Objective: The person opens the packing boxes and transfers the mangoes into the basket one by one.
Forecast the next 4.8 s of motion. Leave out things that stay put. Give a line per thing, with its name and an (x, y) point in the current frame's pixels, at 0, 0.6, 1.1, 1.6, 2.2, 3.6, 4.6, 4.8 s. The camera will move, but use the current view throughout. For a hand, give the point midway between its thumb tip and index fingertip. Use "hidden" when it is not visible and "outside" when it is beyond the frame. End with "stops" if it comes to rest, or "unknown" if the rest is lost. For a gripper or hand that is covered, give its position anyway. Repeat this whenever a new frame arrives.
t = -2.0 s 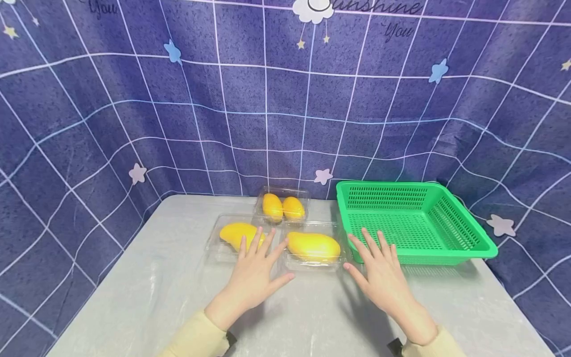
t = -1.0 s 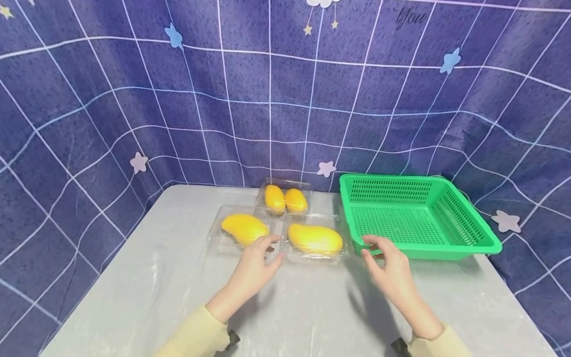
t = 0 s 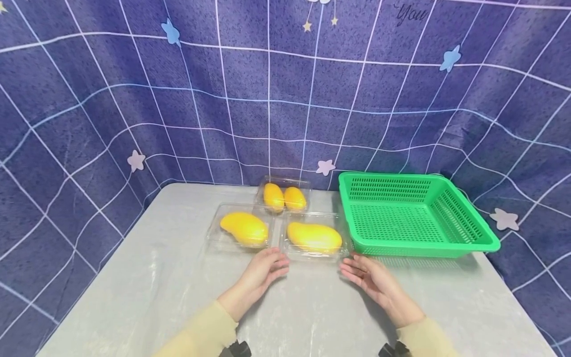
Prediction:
clear plastic clamshell box: (314, 237) (314, 237) (314, 236) (314, 241) (315, 247) (313, 262) stops
long yellow mango: (314, 237) (314, 237) (314, 236) (315, 242) (315, 248) (313, 264) stops
left hand: (275, 253) (275, 245) (276, 246) (276, 252) (275, 259) (271, 276) (264, 275) (261, 269)
right hand: (345, 256) (345, 251) (344, 251) (345, 256) (345, 263) (343, 283) stops

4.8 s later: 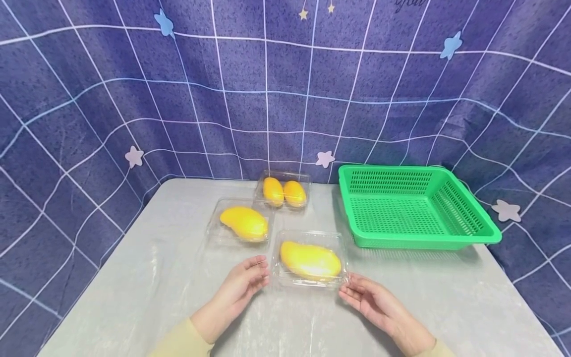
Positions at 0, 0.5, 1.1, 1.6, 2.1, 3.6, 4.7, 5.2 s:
left hand: (261, 264) (284, 263) (317, 279) (329, 284) (333, 283) (334, 282) (332, 281) (331, 263)

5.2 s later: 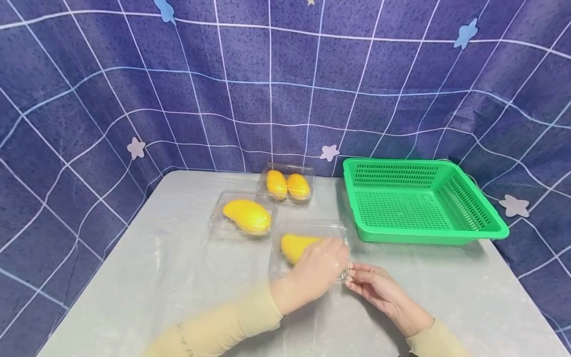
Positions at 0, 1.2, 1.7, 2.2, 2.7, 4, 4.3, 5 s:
clear plastic clamshell box: (310, 251) (312, 248) (313, 247) (312, 243) (312, 240) (312, 230) stops
long yellow mango: (307, 249) (307, 249) (307, 249) (311, 255) (311, 254) (310, 251) (311, 250) (319, 239)
left hand: (336, 259) (312, 238) (292, 220) (280, 209) (278, 203) (275, 194) stops
right hand: (341, 271) (349, 263) (336, 259) (317, 258) (309, 258) (305, 255) (307, 254) (319, 242)

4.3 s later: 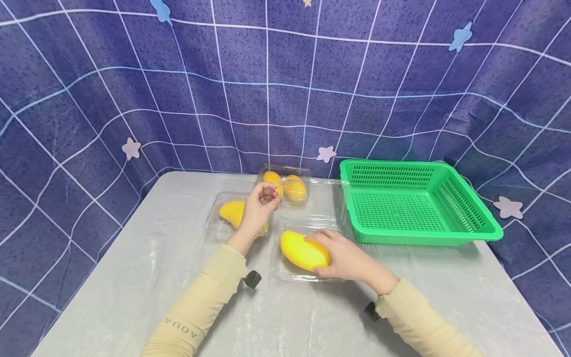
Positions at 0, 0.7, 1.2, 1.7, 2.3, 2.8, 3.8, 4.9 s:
long yellow mango: (308, 252) (316, 240) (337, 219) (359, 204) (369, 200) (368, 201) (368, 212) (375, 214)
right hand: (303, 255) (315, 244) (337, 225) (357, 212) (368, 207) (365, 206) (359, 213) (369, 202)

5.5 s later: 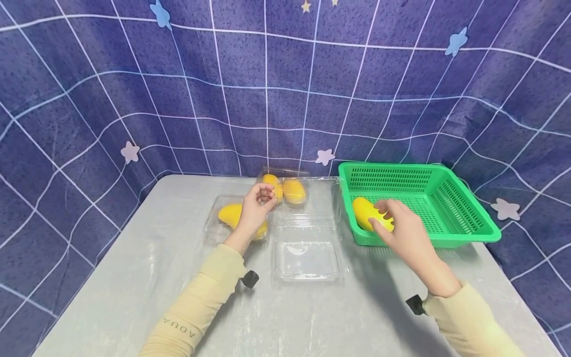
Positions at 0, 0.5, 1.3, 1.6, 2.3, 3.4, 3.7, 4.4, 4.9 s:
clear plastic clamshell box: (307, 230) (306, 231) (306, 231) (307, 231) (308, 231) (296, 213) (282, 208) (267, 201) (263, 195)
left hand: (269, 195) (269, 195) (269, 197) (269, 197) (269, 195) (248, 178) (236, 174) (227, 186) (224, 186)
right hand: (368, 215) (361, 242) (344, 257) (342, 259) (343, 259) (334, 253) (322, 248) (302, 240) (297, 234)

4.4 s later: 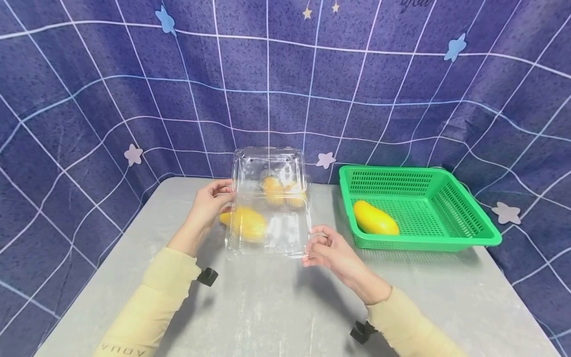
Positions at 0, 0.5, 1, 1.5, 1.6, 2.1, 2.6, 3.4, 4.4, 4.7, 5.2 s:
clear plastic clamshell box: (269, 203) (264, 197) (254, 195) (232, 192) (228, 192) (207, 194) (197, 195) (188, 206) (190, 212) stops
clear plastic clamshell box: (241, 223) (241, 223) (241, 223) (241, 223) (241, 223) (241, 223) (241, 223) (262, 227) (277, 233) (281, 234) (286, 237)
curved yellow mango: (244, 223) (244, 223) (244, 223) (244, 223) (244, 223) (244, 223) (245, 220) (265, 225) (280, 231) (283, 233) (288, 235)
left hand: (228, 188) (226, 188) (215, 188) (193, 187) (189, 187) (169, 188) (160, 190) (155, 197) (155, 202) (162, 195) (192, 187)
right hand: (303, 242) (298, 236) (292, 230) (280, 228) (278, 228) (270, 225) (261, 227) (285, 232) (302, 238) (305, 240) (312, 242)

